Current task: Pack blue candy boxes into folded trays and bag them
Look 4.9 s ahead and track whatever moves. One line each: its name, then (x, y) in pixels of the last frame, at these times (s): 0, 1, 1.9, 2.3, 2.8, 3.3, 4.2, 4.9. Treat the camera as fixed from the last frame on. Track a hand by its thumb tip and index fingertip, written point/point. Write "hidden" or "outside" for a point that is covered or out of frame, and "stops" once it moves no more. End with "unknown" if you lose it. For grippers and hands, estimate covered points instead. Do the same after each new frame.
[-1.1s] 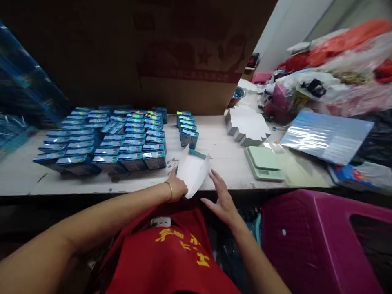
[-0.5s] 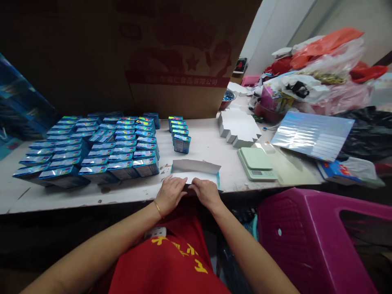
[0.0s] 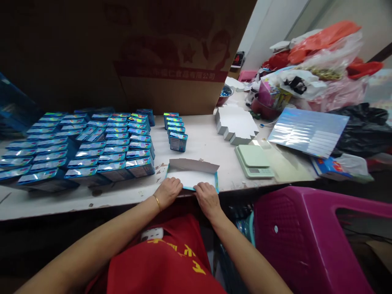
blue and white cardboard tray: (192, 176) (186, 181) (185, 184) (182, 189) (182, 189) (182, 189) (182, 189) (186, 211)
bunch of four blue candy boxes: (177, 134) (177, 134) (177, 134) (177, 134) (175, 133) (190, 158) (187, 180) (186, 178)
left hand: (180, 187)/(181, 187) (180, 175)/(180, 172) unknown
right hand: (194, 192)/(194, 188) (200, 174)/(196, 170) (195, 174)/(203, 162) (196, 132)/(196, 129) (188, 118)/(180, 117) (210, 146)/(206, 139) (195, 167)/(201, 156) (194, 163)/(190, 154)

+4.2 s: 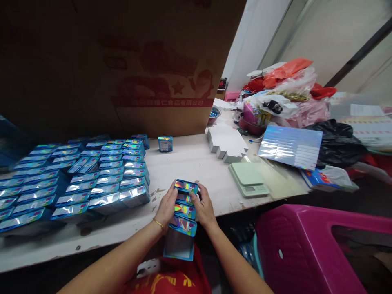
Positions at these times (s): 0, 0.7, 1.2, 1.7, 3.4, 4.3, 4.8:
blue and white cardboard tray: (181, 233) (182, 242) (179, 217) (179, 212) stops
bunch of four blue candy boxes: (184, 207) (183, 207) (175, 188) (175, 187) stops
blue candy box: (165, 144) (165, 144) (165, 144) (163, 144) (179, 210) stops
blue candy box: (134, 197) (134, 197) (134, 197) (134, 197) (167, 248) (179, 223) (179, 223)
left hand: (178, 189)/(176, 181) (186, 236)/(168, 198) (179, 211)/(163, 186) (176, 209)/(162, 184) (149, 238)/(153, 232) (159, 206)/(156, 192) unknown
right hand: (191, 194)/(196, 181) (190, 190)/(186, 180) (185, 178)/(182, 168) (168, 145)/(163, 137) (178, 254)/(160, 240) (230, 194)/(230, 183) (275, 181)/(279, 183)

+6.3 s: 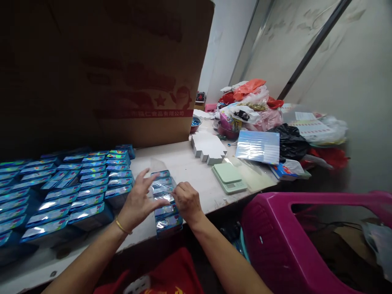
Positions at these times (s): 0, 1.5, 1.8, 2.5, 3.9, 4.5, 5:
clear plastic bag: (160, 180) (157, 168) (159, 166) (164, 171) (166, 175) stops
left hand: (164, 192)/(159, 175) (148, 182)/(149, 181) (146, 186)/(146, 189) (153, 184)/(155, 184) (152, 197)/(154, 195) (152, 200)/(157, 194) (151, 203)/(155, 197)
right hand: (174, 192)/(175, 197) (172, 174)/(170, 175) (176, 181)/(173, 179) (178, 183)/(176, 185) (180, 193)/(177, 197) (180, 161)/(182, 164) (186, 185)/(187, 178)

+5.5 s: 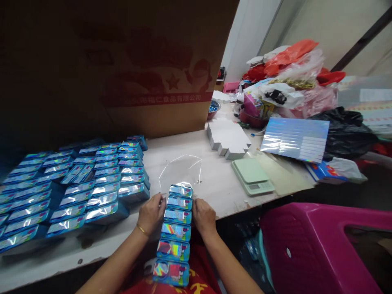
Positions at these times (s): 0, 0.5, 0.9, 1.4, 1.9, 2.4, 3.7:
blue and white cardboard tray: (175, 243) (175, 243) (175, 243) (175, 243) (175, 243) (178, 228) (182, 203)
bunch of four blue candy boxes: (178, 211) (178, 211) (178, 211) (178, 211) (178, 211) (180, 198) (182, 178)
blue candy box: (173, 250) (173, 250) (173, 250) (173, 250) (173, 250) (179, 227) (181, 200)
blue candy box: (171, 272) (171, 272) (171, 272) (171, 272) (171, 272) (178, 246) (181, 215)
clear plastic bag: (181, 174) (187, 174) (183, 194) (178, 204) (176, 212) (177, 215) (180, 198)
left hand: (164, 200)/(163, 200) (165, 203)/(164, 209) (159, 229)/(156, 233) (158, 229)/(155, 234) (152, 252)/(149, 260) (159, 235)/(159, 241) (167, 232)/(169, 228)
right hand: (196, 201)/(195, 206) (196, 209)/(196, 216) (201, 235)/(202, 243) (194, 238)/(194, 243) (194, 260)/(197, 270) (196, 244)/(197, 253) (187, 158)/(188, 158)

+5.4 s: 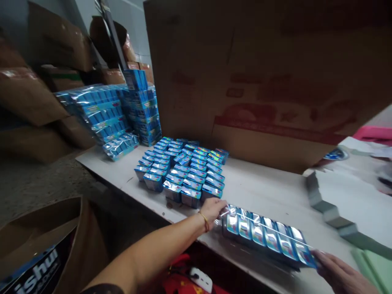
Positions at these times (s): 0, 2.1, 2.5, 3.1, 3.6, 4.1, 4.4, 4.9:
blue and white cardboard tray: (265, 247) (256, 170) stops
bunch of four blue candy boxes: (280, 242) (266, 165) stops
blue candy box: (245, 227) (247, 161) stops
blue candy box: (232, 223) (240, 159) stops
clear plastic bag: (263, 234) (256, 165) stops
white cardboard tray blank: hidden (366, 194) (371, 193) (271, 243) (272, 246) (268, 238) (267, 235) (267, 227)
left hand: (229, 198)/(228, 206) (256, 200)/(254, 201) (246, 212)/(244, 215) (231, 253)/(239, 246) (239, 248)/(244, 248) (252, 254)/(245, 252) (258, 259)/(249, 255) (259, 257)/(252, 256)

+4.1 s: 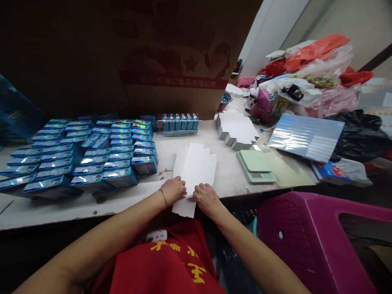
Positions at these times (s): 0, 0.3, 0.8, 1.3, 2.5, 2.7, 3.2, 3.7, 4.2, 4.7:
white cardboard tray blank: (195, 176) (194, 174) (192, 168) (190, 166) (180, 166) (181, 170) (182, 183) (175, 209) (175, 210) (173, 212)
left hand: (187, 193)/(182, 195) (190, 193)/(185, 195) (190, 192)/(187, 194) (184, 191)/(186, 189) (187, 195)/(189, 196) (186, 196)/(190, 194) (174, 171)/(167, 157) (163, 182)/(169, 166) (165, 180)/(175, 174) (166, 181)/(175, 177)
right hand: (195, 195)/(195, 197) (194, 193)/(193, 195) (196, 203)/(191, 190) unknown

